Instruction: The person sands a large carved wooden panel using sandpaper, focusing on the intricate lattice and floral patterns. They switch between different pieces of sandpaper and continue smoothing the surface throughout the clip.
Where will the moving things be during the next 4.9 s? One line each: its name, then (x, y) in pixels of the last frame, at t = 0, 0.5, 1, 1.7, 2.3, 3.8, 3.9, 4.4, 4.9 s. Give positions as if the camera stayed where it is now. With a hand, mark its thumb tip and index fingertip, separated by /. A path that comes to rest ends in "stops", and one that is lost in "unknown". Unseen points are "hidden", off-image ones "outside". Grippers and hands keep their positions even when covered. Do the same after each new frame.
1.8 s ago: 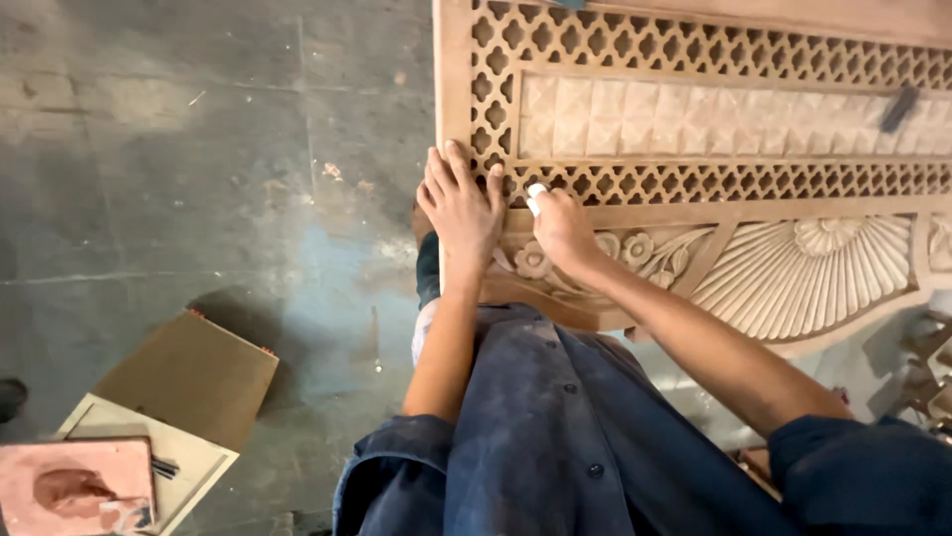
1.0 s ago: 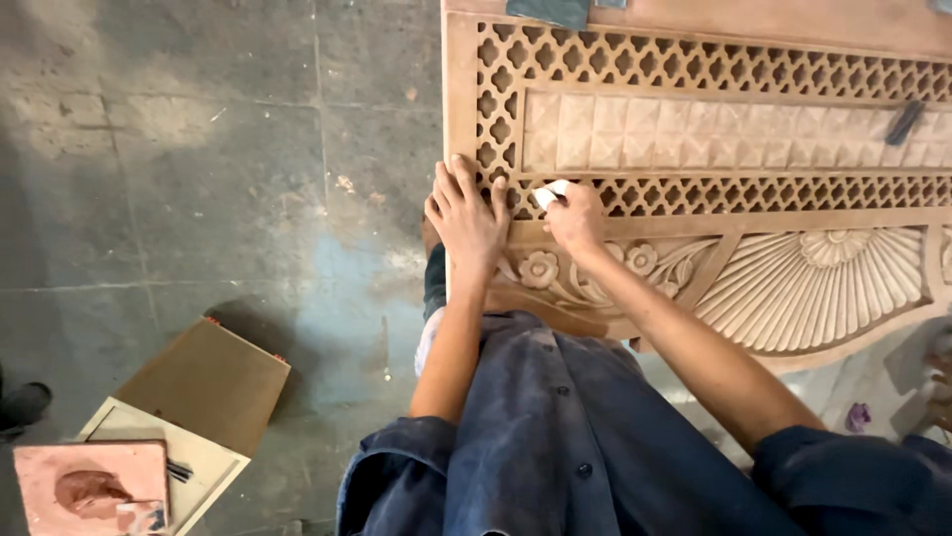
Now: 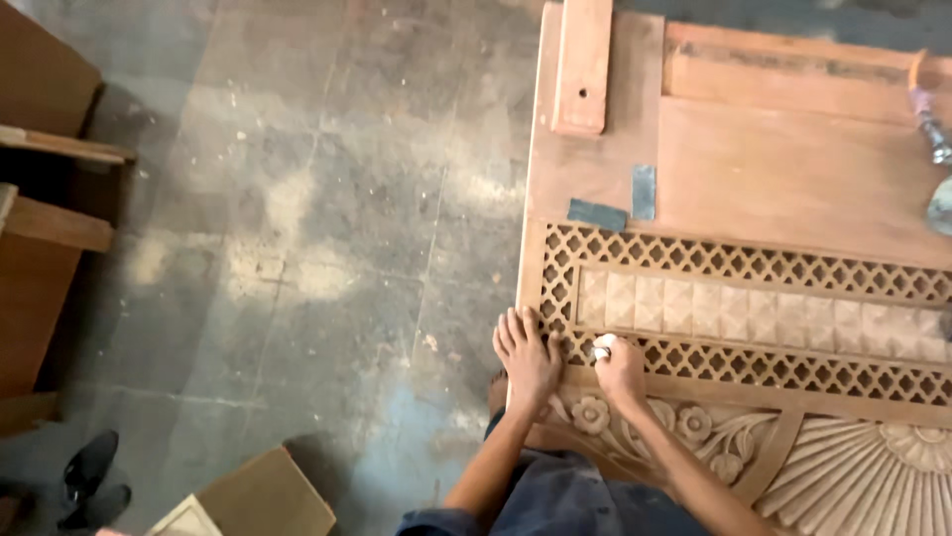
small folded gray sandpaper: (601, 348) (589, 363) hidden hidden hidden (560, 382) (562, 394) (607, 382) (642, 380)
left hand: (556, 334)/(525, 311) (585, 355)/(587, 352) (569, 346)/(572, 330) (565, 350)/(571, 345) (569, 355)/(579, 346) (571, 385)/(567, 380) (572, 396)/(567, 385) (606, 403)/(609, 375) (593, 363)/(593, 346)
right hand: (602, 352)/(597, 341) (581, 381)/(596, 352) (613, 377)/(627, 355) (632, 380)/(641, 362) (628, 382)/(639, 363) (632, 383)/(644, 362) (631, 382)/(641, 361) (606, 389)/(598, 384) (645, 395)/(647, 385)

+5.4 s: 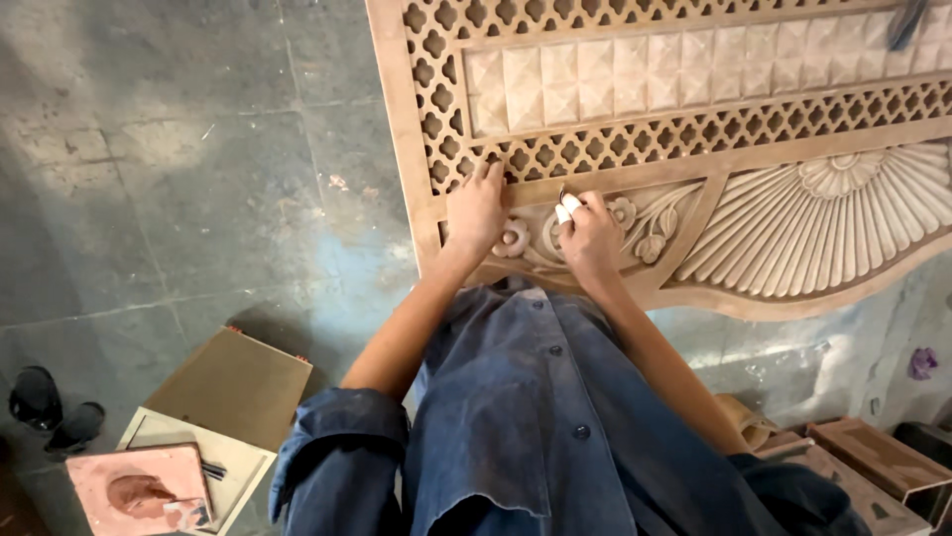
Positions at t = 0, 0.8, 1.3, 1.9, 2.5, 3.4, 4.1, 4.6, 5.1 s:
small folded gray sandpaper: (564, 197) (566, 200) (560, 206) (549, 199) (524, 198) (518, 153) (523, 149) (526, 146) (521, 160)
left hand: (499, 187)/(498, 172) (477, 195)/(467, 169) (463, 169)/(454, 153) (465, 153)/(457, 142) (519, 202)/(520, 199) (479, 182)/(461, 152) stops
right hand: (564, 216)/(565, 205) (565, 221)/(567, 212) (562, 222)/(563, 212) (551, 217)/(555, 210) (537, 208)/(529, 202) (536, 175)/(522, 166) (535, 177)/(535, 170) (534, 148)/(526, 144) (536, 167)/(529, 164)

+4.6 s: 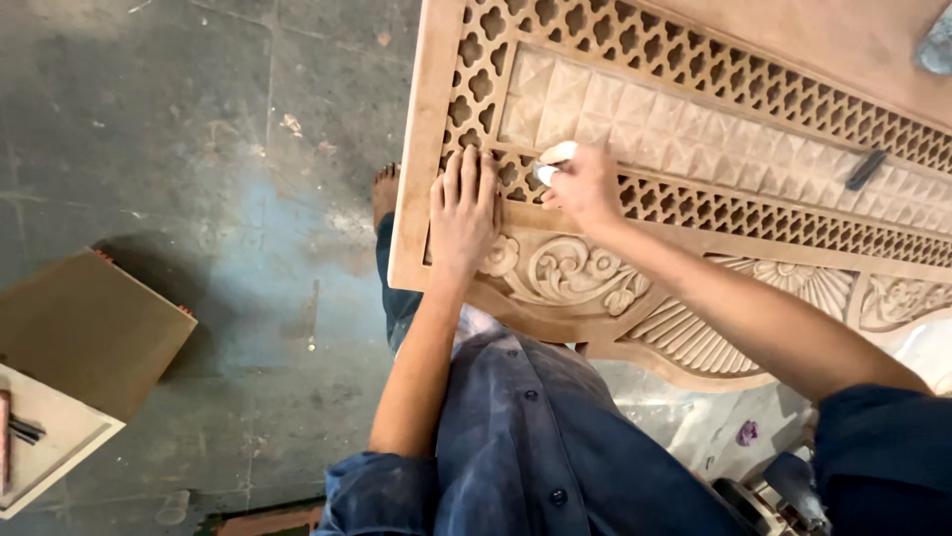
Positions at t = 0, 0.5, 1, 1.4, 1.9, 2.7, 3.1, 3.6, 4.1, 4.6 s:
small folded gray sandpaper: (544, 165) (535, 178) (534, 177) (533, 179) (557, 173) (534, 183) (535, 182) (531, 187) (551, 177) (537, 182)
right hand: (552, 171)/(544, 163) (548, 191)/(542, 185) (537, 183)/(533, 184) (541, 188)/(536, 176) (556, 183)/(547, 174) (525, 196)/(526, 180) (533, 187)/(531, 178) (537, 187)/(528, 177) (559, 201)/(549, 189) (547, 201)/(541, 187)

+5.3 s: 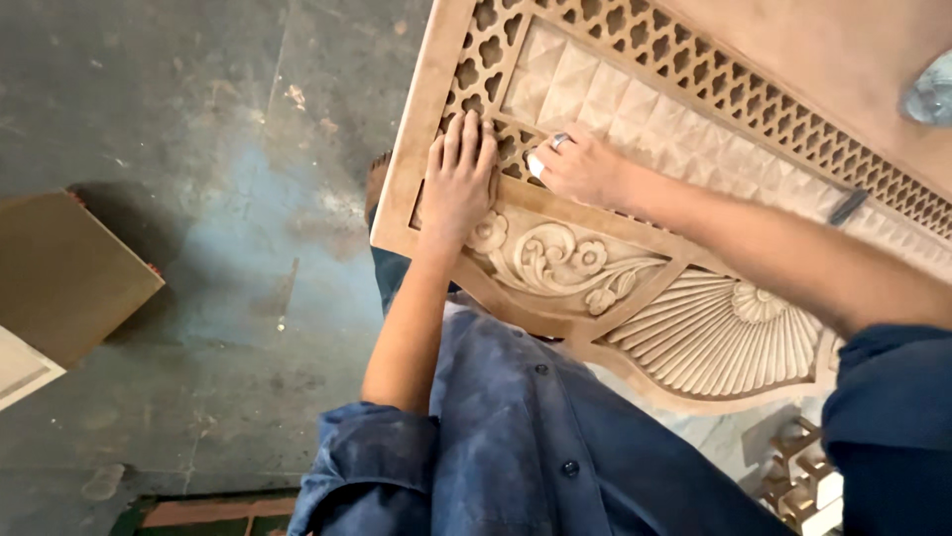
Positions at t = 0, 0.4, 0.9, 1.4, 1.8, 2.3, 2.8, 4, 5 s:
small folded gray sandpaper: (558, 141) (575, 173) (558, 145) (573, 143) (573, 166) (560, 166) (560, 166) (578, 162) (558, 166)
right hand: (558, 181)/(550, 169) (562, 166)/(556, 160) (540, 176)/(528, 166) (565, 152)/(559, 146) (568, 169)/(564, 162) (571, 163)/(561, 158) (564, 164)/(557, 161) (570, 190)/(566, 180) (570, 179)/(558, 155)

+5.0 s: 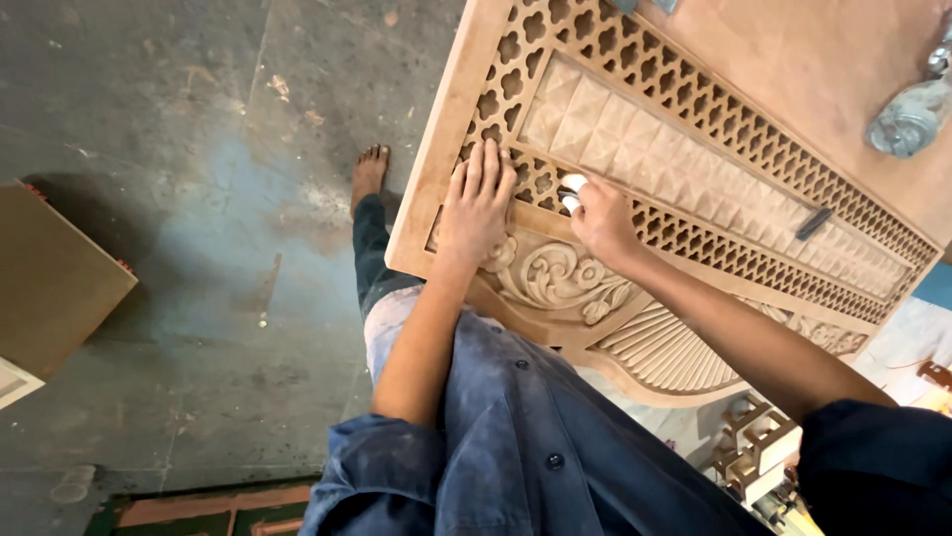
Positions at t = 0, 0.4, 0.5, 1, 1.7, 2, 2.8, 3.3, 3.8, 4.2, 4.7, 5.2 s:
small folded gray sandpaper: (568, 192) (568, 199) (571, 206) (571, 200) (559, 199) (566, 200) (560, 198) (553, 200) (576, 206) (574, 256) (568, 189) (567, 190)
left hand: (505, 191)/(503, 152) (506, 191)/(503, 151) (505, 191)/(503, 152) (504, 191)/(502, 153) (505, 192)/(501, 155) (501, 194)/(499, 155) (503, 196)/(499, 157) (502, 193)/(495, 156) (505, 194)/(504, 154) (536, 209)/(561, 191) (508, 236)/(527, 198) (510, 245)/(515, 211)
right hand: (579, 205)/(569, 182) (577, 217)/(570, 202) (578, 217)/(570, 203) (569, 213)/(569, 207) (568, 210)/(561, 203) (560, 208)/(554, 198) (554, 212)/(549, 206) (565, 213)/(557, 202) (584, 225)/(575, 212) (575, 272)/(572, 258) (556, 216)/(557, 210) (559, 213)/(555, 206)

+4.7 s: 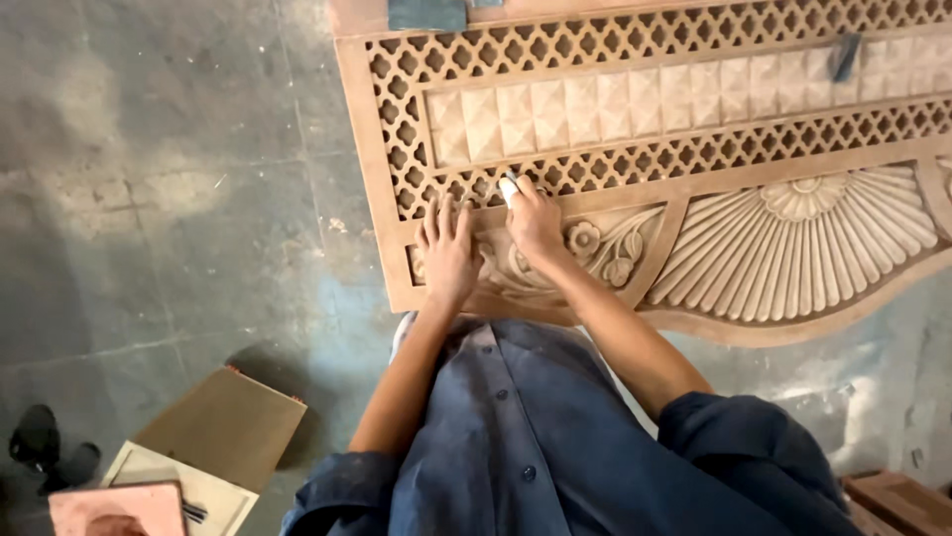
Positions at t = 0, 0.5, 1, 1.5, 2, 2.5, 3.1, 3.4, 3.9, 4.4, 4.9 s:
small folded gray sandpaper: (512, 177) (512, 179) (498, 234) (516, 227) (520, 183) (513, 188) (514, 189) (524, 205) (507, 209) (516, 221) (492, 203)
left hand: (471, 241)/(465, 204) (473, 247)/(458, 218) (489, 212)/(495, 223) (503, 208)/(506, 195) (457, 174)/(450, 163) (463, 176)/(454, 164) (472, 182)/(466, 173) (506, 201)/(507, 204) (501, 203)/(499, 196) (509, 219)/(518, 210) (484, 204)/(477, 191)
right hand: (514, 205)/(514, 199) (516, 201)/(511, 197) (516, 242)/(505, 221) (534, 240)/(517, 214) (514, 198)/(507, 183) (509, 190)/(508, 183) (515, 188)/(513, 180) (530, 214)/(521, 198) (512, 222)/(509, 207) (522, 236)/(519, 219) (503, 210)/(493, 201)

